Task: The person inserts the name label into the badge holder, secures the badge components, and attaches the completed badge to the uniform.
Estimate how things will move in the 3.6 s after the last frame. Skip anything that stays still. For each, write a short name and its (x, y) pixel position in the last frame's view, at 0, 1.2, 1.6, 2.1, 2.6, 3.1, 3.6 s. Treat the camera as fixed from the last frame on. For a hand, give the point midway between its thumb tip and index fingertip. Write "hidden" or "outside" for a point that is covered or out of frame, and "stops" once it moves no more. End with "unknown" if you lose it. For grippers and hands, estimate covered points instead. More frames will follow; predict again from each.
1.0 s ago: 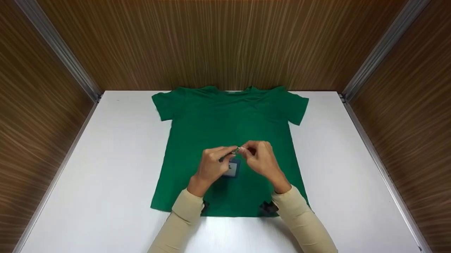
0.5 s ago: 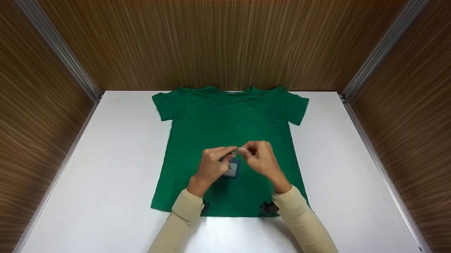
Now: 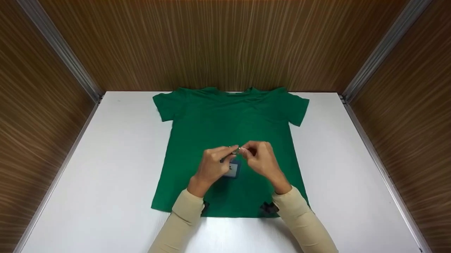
blue badge holder with metal clip: (230, 168) (230, 167) (231, 165) (233, 161) (235, 157) (235, 148) (240, 140)
left hand: (242, 149) (240, 146) (242, 141) (242, 131) (243, 125) (244, 116) (247, 110)
right hand: (244, 150) (243, 147) (245, 142) (247, 136) (248, 130) (257, 117) (263, 107)

